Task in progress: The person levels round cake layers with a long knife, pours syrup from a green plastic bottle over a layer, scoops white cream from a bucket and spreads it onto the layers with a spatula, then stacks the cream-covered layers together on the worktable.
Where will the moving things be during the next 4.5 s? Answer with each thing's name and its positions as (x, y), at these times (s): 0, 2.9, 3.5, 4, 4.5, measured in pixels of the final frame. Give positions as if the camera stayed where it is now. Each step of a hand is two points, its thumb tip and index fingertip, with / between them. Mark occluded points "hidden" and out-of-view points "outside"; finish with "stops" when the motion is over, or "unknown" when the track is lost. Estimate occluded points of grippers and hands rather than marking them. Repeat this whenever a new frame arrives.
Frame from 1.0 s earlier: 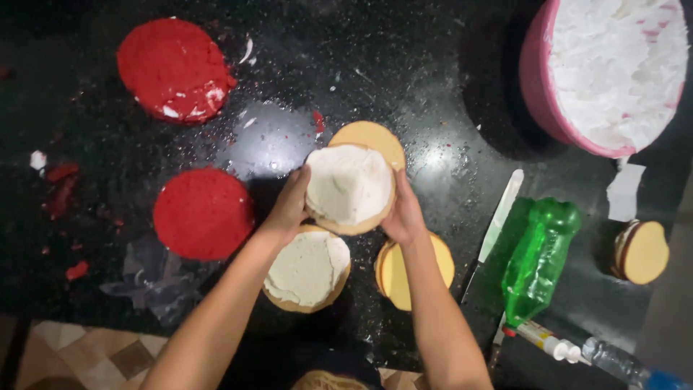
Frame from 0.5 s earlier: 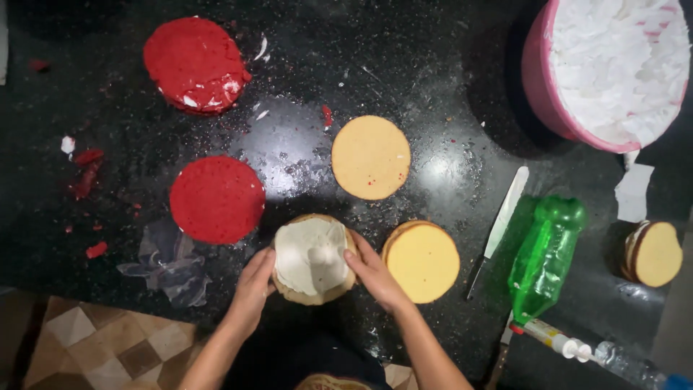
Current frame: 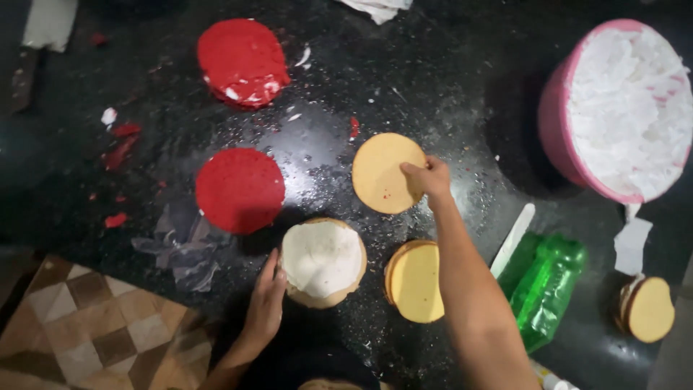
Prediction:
plain tan cake layer: (389, 172) (436, 215) (466, 178) stops
stack of yellow cake layers: (418, 281) (484, 241) (520, 216) stops
green plastic bottle: (545, 292) (545, 292) (545, 292) (541, 307) (537, 335)
left hand: (276, 273)/(273, 254) (356, 237)/(340, 223) (328, 219)/(324, 219) (312, 258)/(313, 251) (323, 296)/(336, 272)
right hand: (403, 167)/(419, 156) (445, 273)/(427, 265) (506, 290)/(508, 284) (533, 304)/(580, 305) (551, 368)/(529, 322)

